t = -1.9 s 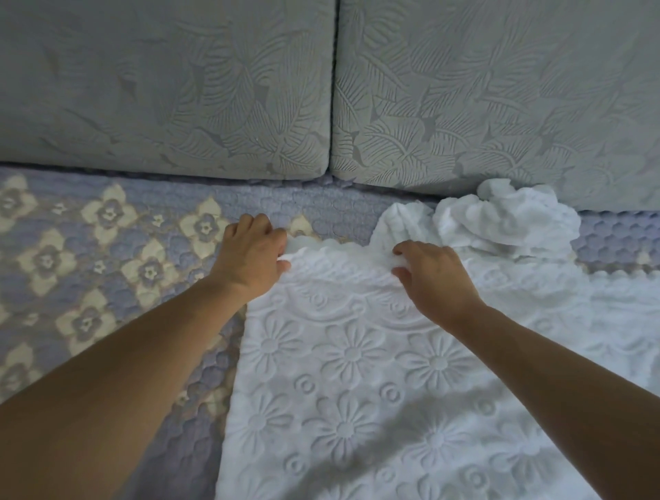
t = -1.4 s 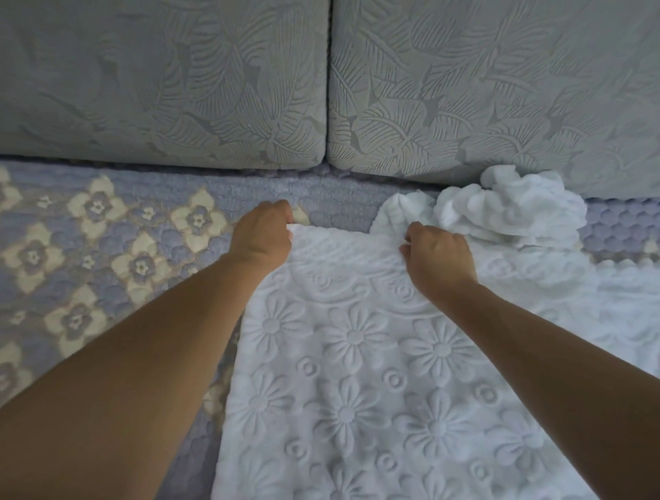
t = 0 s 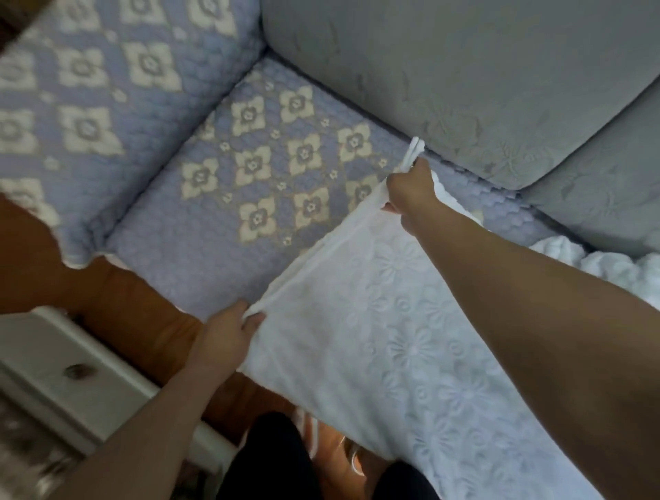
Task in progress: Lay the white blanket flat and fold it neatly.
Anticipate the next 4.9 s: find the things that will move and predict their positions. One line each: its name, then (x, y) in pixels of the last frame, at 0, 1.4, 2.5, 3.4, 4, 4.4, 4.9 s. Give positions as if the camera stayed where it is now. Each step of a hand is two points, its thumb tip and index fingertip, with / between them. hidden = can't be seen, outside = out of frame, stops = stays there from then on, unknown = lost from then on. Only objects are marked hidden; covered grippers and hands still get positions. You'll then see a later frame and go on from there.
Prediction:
white floral embossed blanket: (402, 350) (320, 252) (447, 375) (405, 313) (343, 246) (260, 255) (383, 305)
left hand: (260, 312)/(250, 330) (313, 282)/(338, 261) (566, 370)/(583, 350) (459, 343)/(467, 312) (163, 240)/(137, 226) (153, 250)/(154, 243) (337, 405)/(340, 398)
right hand: (391, 180)/(401, 161) (535, 352)/(567, 345) (538, 428)/(533, 433) (496, 421)/(527, 411) (262, 186)/(276, 176) (249, 116)/(278, 110) (463, 251)/(463, 234)

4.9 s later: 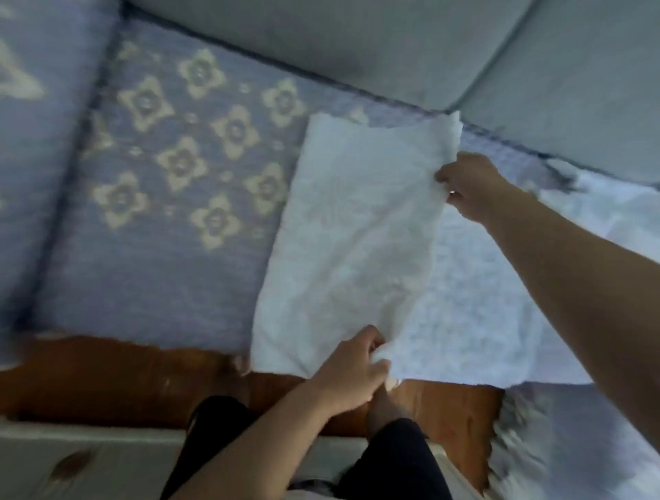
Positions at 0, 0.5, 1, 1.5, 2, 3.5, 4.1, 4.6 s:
white floral embossed blanket: (387, 258) (463, 282) (463, 279) (446, 277) (455, 292) outside (432, 312) (442, 243)
left hand: (390, 359)/(389, 352) (541, 393)/(532, 381) (436, 365)/(423, 347) (369, 366)/(344, 357) (381, 383)/(365, 363) unknown
right hand: (437, 183)/(434, 168) (578, 247)/(567, 231) (565, 327)/(558, 332) (508, 389)/(502, 382) (511, 403)/(506, 395) outside (524, 417)/(520, 410) (576, 211)/(560, 220)

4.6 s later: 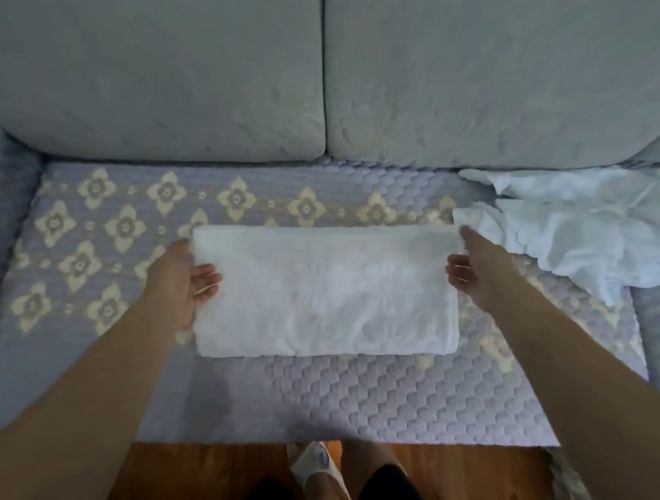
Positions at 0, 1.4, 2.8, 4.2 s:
white floral embossed blanket: (326, 291) (322, 291) (384, 283) (325, 290)
left hand: (196, 241)/(207, 252) (268, 276)/(257, 248) (365, 274)/(365, 240) (205, 334)/(206, 354)
right hand: (456, 227)/(450, 240) (387, 246)/(402, 221) (425, 274)/(422, 248) (445, 308)/(441, 316)

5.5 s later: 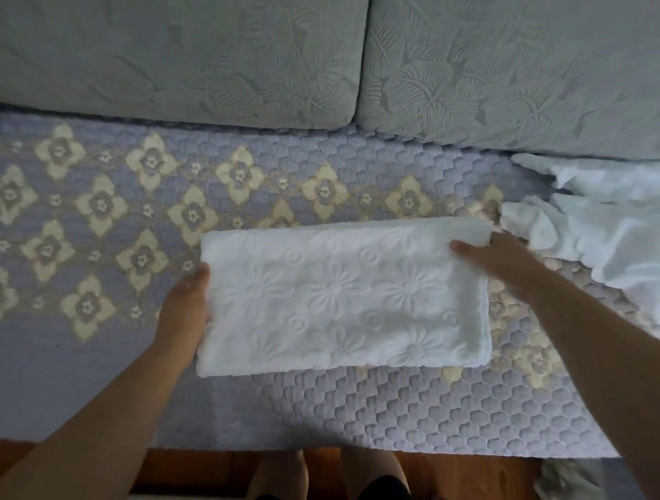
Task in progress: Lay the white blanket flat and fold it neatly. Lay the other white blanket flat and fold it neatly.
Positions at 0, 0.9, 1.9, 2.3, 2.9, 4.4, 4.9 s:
white floral embossed blanket: (345, 296) (344, 295) (341, 300) (418, 293) (424, 290) outside outside
left hand: (205, 264)/(213, 278) (286, 280)/(279, 246) (281, 297)/(281, 261) (415, 304)/(422, 263) (437, 332)/(442, 290) outside outside/(643, 338)
right hand: (450, 241)/(461, 243) (396, 271)/(418, 240) (353, 243)/(344, 234) (472, 265)/(479, 243) (466, 249)/(486, 225) outside outside

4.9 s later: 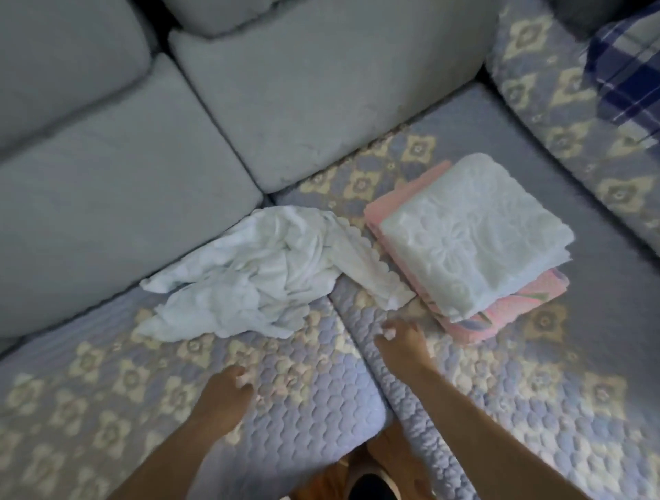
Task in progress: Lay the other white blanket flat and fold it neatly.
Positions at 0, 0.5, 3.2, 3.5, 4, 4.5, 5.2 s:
white floral lace blanket: (268, 273) (268, 273) hidden outside (57, 427) (133, 490) (97, 493)
left hand: (247, 386)/(244, 371) outside/(183, 469) unknown
right hand: (381, 340)/(377, 337) (235, 405)/(226, 383) unknown

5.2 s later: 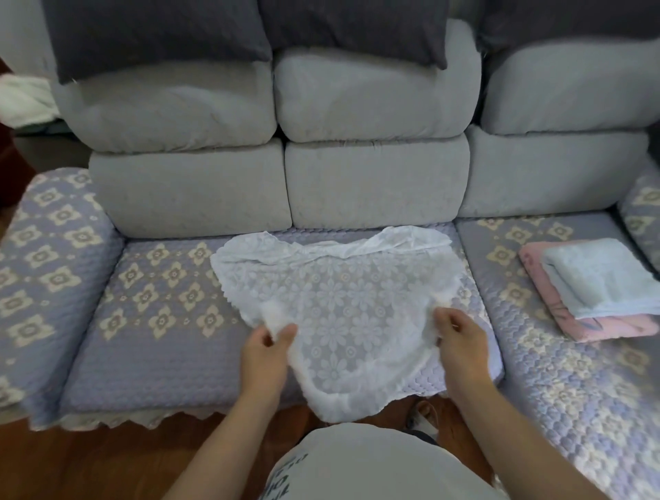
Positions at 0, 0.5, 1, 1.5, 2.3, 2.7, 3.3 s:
white floral lace blanket: (345, 309) (343, 291) (342, 287) (357, 291) (374, 239) (359, 244) (361, 266)
left hand: (291, 325)/(290, 325) (334, 311)/(343, 333) (345, 320)/(350, 330) (353, 262)/(351, 282) (358, 82)/(359, 106) (286, 93)/(291, 106) (253, 141)/(262, 143)
right hand: (435, 310)/(427, 311) (366, 316)/(364, 320) (355, 324)/(348, 318) (381, 292)/(375, 288) (429, 244)/(429, 247) (502, 298)/(506, 291) (494, 311)/(491, 287)

